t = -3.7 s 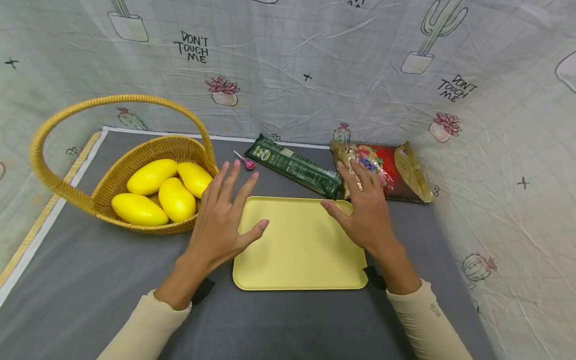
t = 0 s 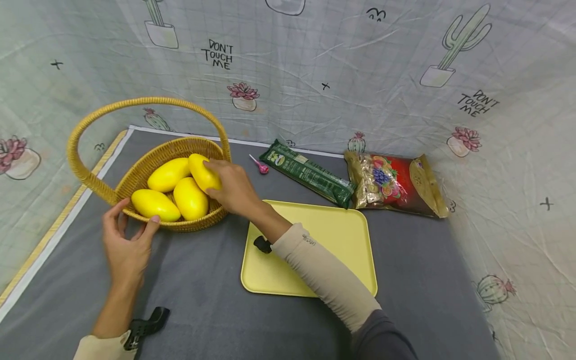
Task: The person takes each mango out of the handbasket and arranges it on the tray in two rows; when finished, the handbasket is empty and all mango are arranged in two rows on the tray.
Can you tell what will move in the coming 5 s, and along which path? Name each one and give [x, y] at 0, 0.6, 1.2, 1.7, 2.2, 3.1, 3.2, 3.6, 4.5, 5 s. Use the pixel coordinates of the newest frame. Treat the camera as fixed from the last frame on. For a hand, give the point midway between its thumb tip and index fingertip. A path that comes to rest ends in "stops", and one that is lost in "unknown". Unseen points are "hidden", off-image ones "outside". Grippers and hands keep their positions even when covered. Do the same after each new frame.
yellow mango: [205, 174] [215, 172] [251, 183] [273, 205] [275, 211] stops
right hand: [201, 175] [214, 174] [250, 186] [272, 207] [271, 213] [272, 211] [270, 208] [247, 199] [185, 191] [179, 194]

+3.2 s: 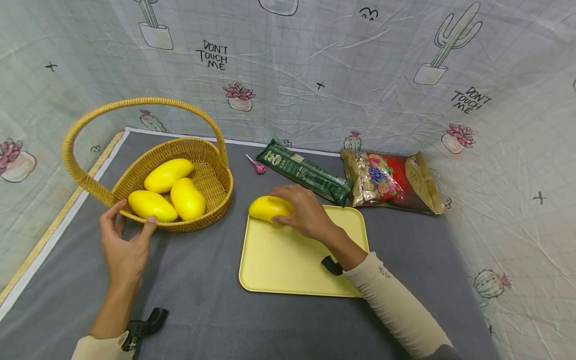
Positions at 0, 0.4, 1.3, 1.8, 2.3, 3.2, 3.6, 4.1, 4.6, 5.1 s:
yellow mango: [187, 199] [187, 199] [187, 199] [187, 199] [186, 199] [194, 183] [208, 185] [247, 193] [283, 200] [320, 208]
right hand: [267, 208] [244, 198] [181, 191] [176, 195] [175, 197] [184, 182] [201, 187] [242, 194] [281, 205] [317, 212]

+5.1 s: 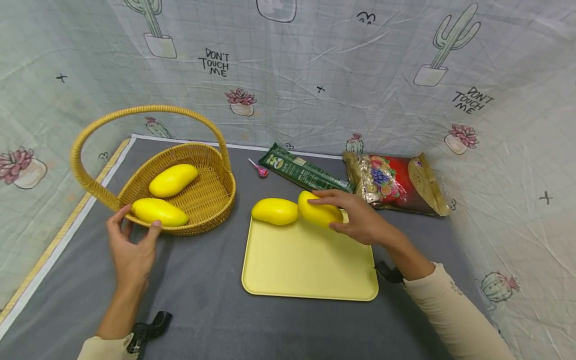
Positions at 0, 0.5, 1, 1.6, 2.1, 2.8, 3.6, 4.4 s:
yellow mango: [320, 210] [333, 219] stops
yellow mango: [159, 212] [159, 212] [159, 212] [159, 212] [159, 212] [159, 212] [157, 212] [169, 198]
right hand: [318, 214] [331, 221] [329, 217] [280, 211] [220, 205] [161, 202] [149, 208] [165, 196]

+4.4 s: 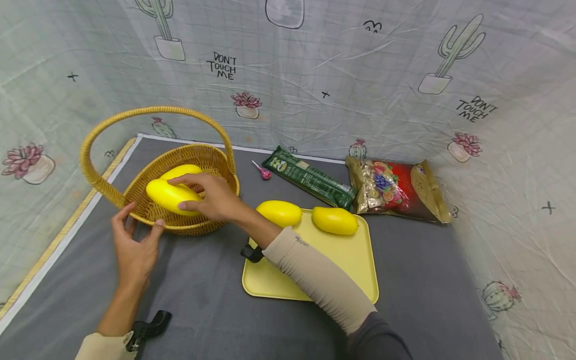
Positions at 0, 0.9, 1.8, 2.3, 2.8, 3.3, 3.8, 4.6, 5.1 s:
yellow mango: [174, 197] [235, 214] [271, 248] [270, 252] [261, 252] stops
yellow mango: [181, 175] [181, 175] [181, 175] [181, 175] [181, 175] [181, 175] [181, 175] [173, 182] [173, 192]
right hand: [171, 195] [234, 219] [270, 250] [269, 252] [247, 236] [190, 205] [165, 182] [168, 181] [169, 193]

